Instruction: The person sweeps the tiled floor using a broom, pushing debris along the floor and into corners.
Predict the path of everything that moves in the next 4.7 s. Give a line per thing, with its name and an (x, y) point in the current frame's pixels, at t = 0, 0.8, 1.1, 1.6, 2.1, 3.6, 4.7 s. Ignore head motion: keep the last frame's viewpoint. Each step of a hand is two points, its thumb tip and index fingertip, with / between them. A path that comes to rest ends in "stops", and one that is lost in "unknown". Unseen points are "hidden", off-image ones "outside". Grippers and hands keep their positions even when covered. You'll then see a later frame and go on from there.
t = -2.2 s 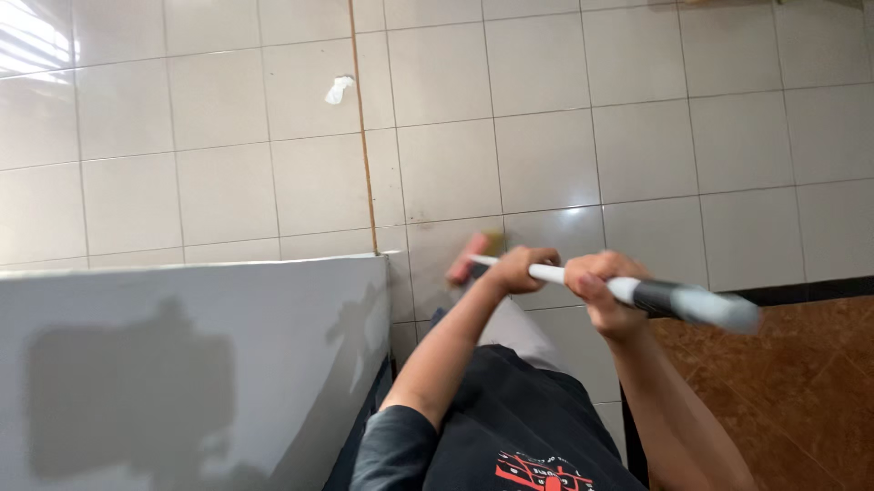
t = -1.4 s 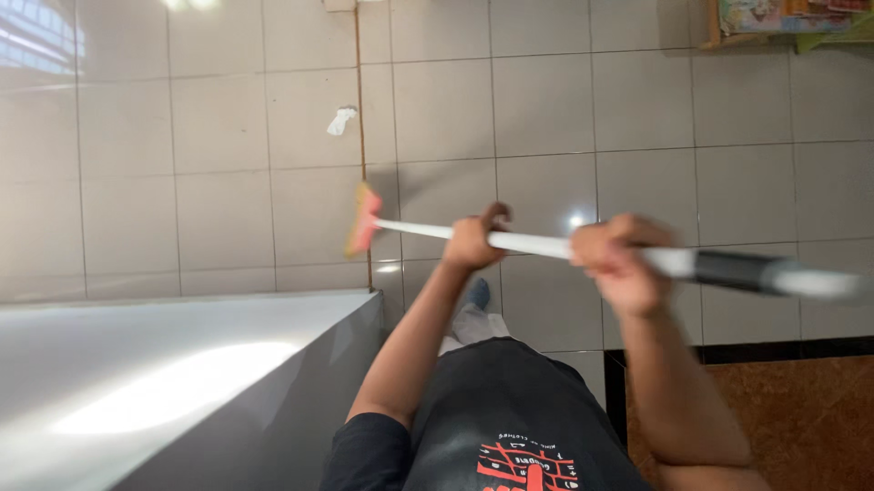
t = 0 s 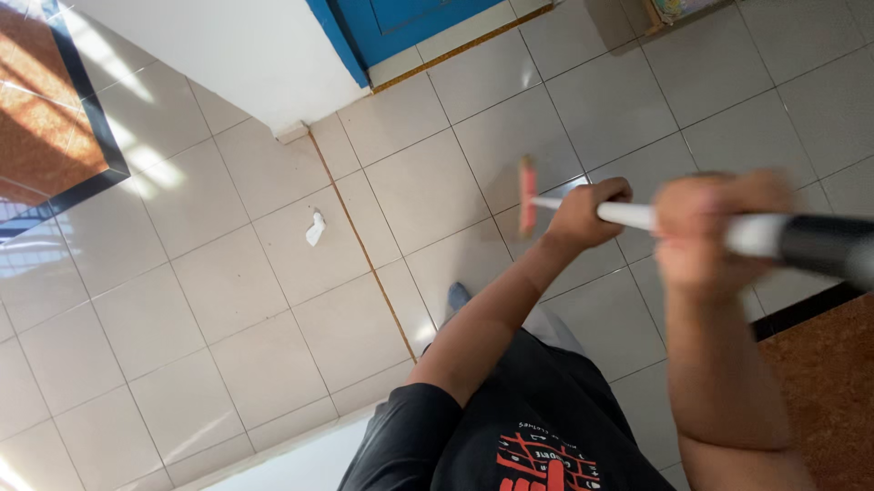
broom with white handle and pink-yellow head: (623, 214) (481, 108) outside (547, 12) outside outside outside
left hand: (618, 217)/(621, 202) (474, 135)/(473, 132) outside (526, 61)/(528, 54) outside outside outside
right hand: (711, 197)/(707, 205) (514, 32)/(534, 47) outside outside outside outside outside

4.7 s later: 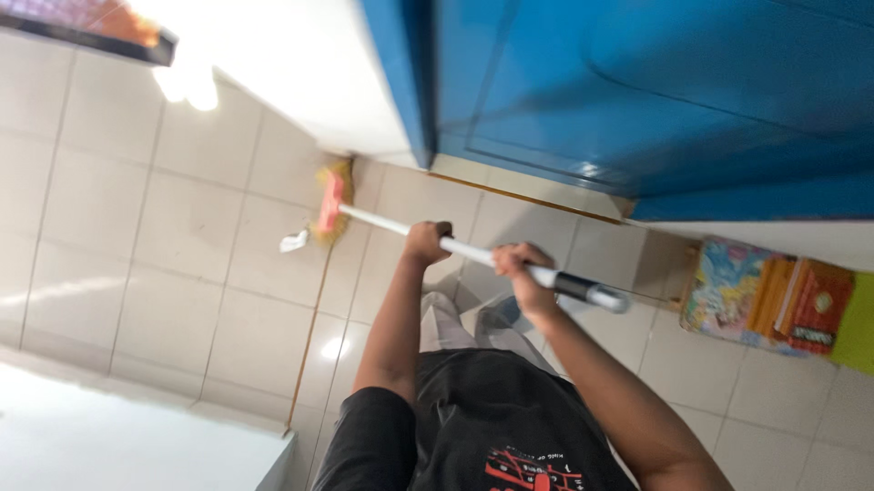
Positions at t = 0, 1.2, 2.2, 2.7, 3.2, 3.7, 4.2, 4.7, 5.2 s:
broom with white handle and pink-yellow head: (459, 248) (80, 92) outside outside outside outside outside (69, 353) (34, 182)
left hand: (453, 241)/(448, 239) (170, 115)/(155, 97) outside (50, 302)/(25, 306) outside (66, 322)/(52, 324) outside (142, 338)/(140, 332) (107, 156)/(101, 148)
right hand: (508, 255)/(517, 271) outside outside outside outside outside outside outside outside

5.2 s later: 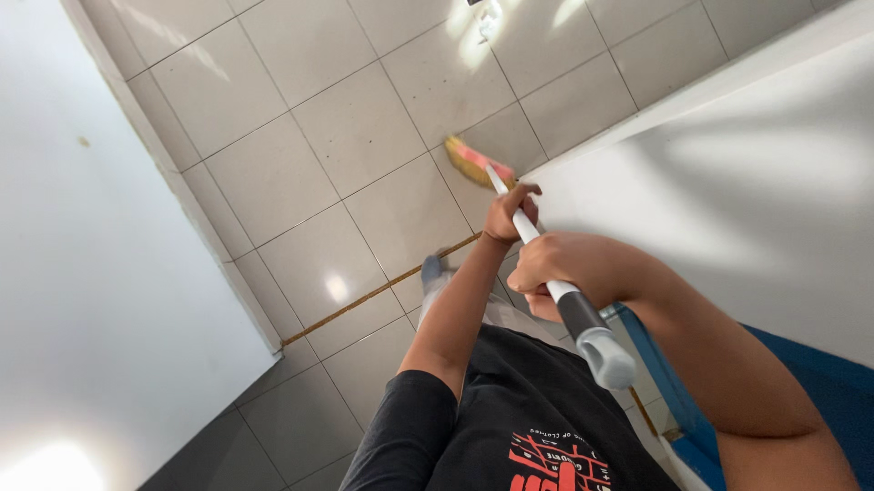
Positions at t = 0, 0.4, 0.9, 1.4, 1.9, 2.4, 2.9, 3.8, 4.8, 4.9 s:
broom with white handle and pink-yellow head: (527, 230) (671, 206) (654, 204) (606, 237) (802, 415) (703, 383) (584, 306) (328, 232) (238, 31) (229, 16)
left hand: (532, 196)/(538, 191) (639, 221)/(664, 180) (619, 208)/(630, 186) (575, 230)/(590, 216) (725, 399)/(760, 376) (658, 358)/(667, 355) (561, 285)/(564, 282) (377, 217)/(363, 207) (312, 65)/(300, 59) (307, 33)/(297, 27)
right hand: (541, 301)/(558, 295) outside (800, 264)/(803, 295) (692, 287)/(710, 313) outside (821, 465)/(825, 483) (649, 386)/(646, 395) (280, 268)/(312, 262) outside (139, 28)/outside

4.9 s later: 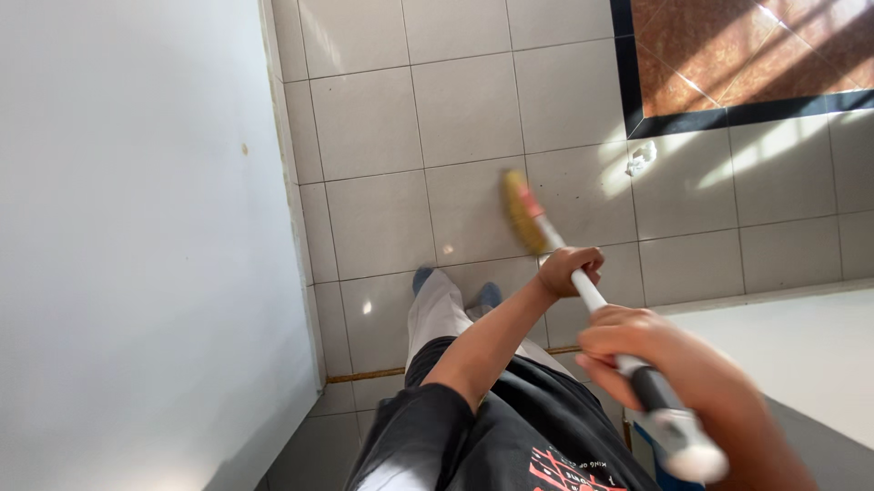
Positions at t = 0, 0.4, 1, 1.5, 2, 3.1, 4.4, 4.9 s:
broom with white handle and pink-yellow head: (586, 288) (488, 219) (514, 176) (490, 196) (510, 193) (581, 427) (590, 389) (442, 222)
left hand: (600, 270)/(596, 263) (489, 239)/(492, 225) (532, 187)/(526, 183) (485, 227)/(488, 217) (524, 207)/(515, 200) (560, 389)/(556, 381) (607, 346)/(608, 347) (439, 238)/(442, 228)
right hand: (586, 370)/(626, 372) (560, 215)/(584, 234) (529, 197)/(558, 209) (588, 199)/(607, 212) (528, 217)/(555, 231) outside outside (485, 200)/(512, 206)

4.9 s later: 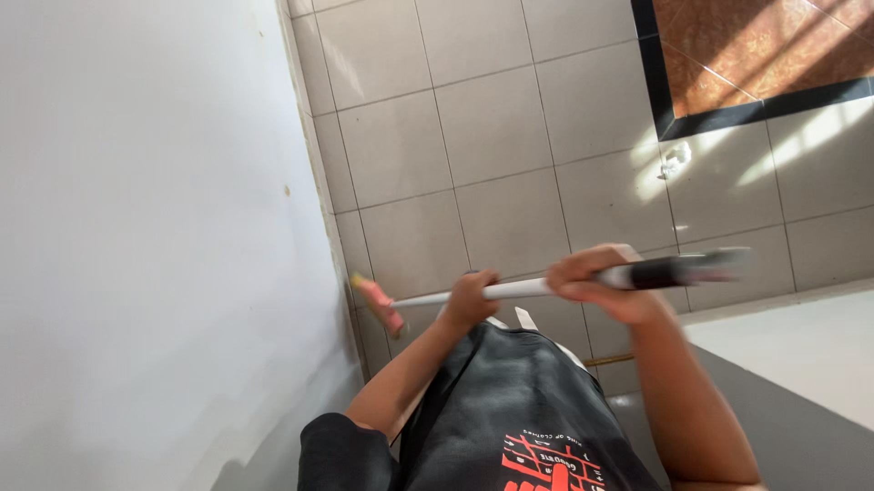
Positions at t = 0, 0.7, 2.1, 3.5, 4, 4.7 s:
broom with white handle and pink-yellow head: (508, 291) (528, 73) outside outside outside outside
left hand: (496, 293)/(498, 283) (542, 105)/(535, 97) outside (606, 47)/(600, 42) outside outside
right hand: (567, 293)/(592, 295) (574, 58)/(621, 29) outside outside outside outside

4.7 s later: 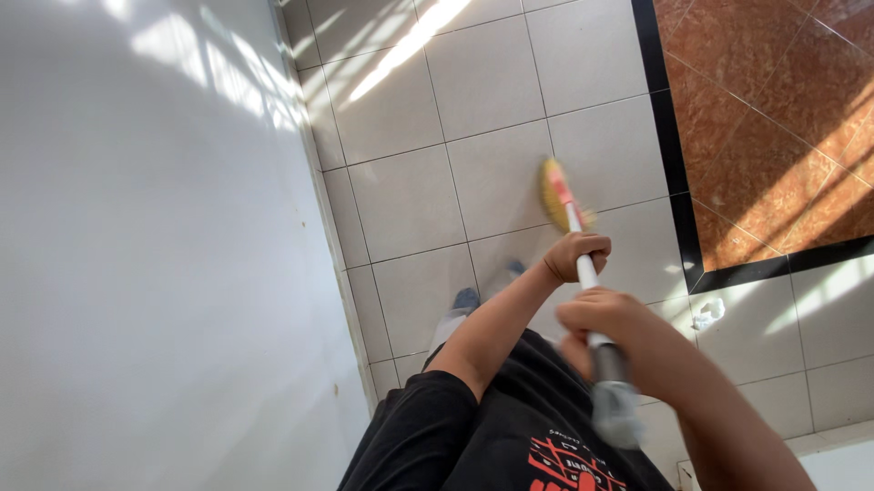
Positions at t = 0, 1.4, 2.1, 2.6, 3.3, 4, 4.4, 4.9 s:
broom with white handle and pink-yellow head: (586, 270) outside outside outside outside outside outside outside
left hand: (603, 255)/(601, 255) (558, 1)/outside outside outside outside outside outside outside
right hand: (563, 342)/(589, 333) outside outside outside outside outside outside outside

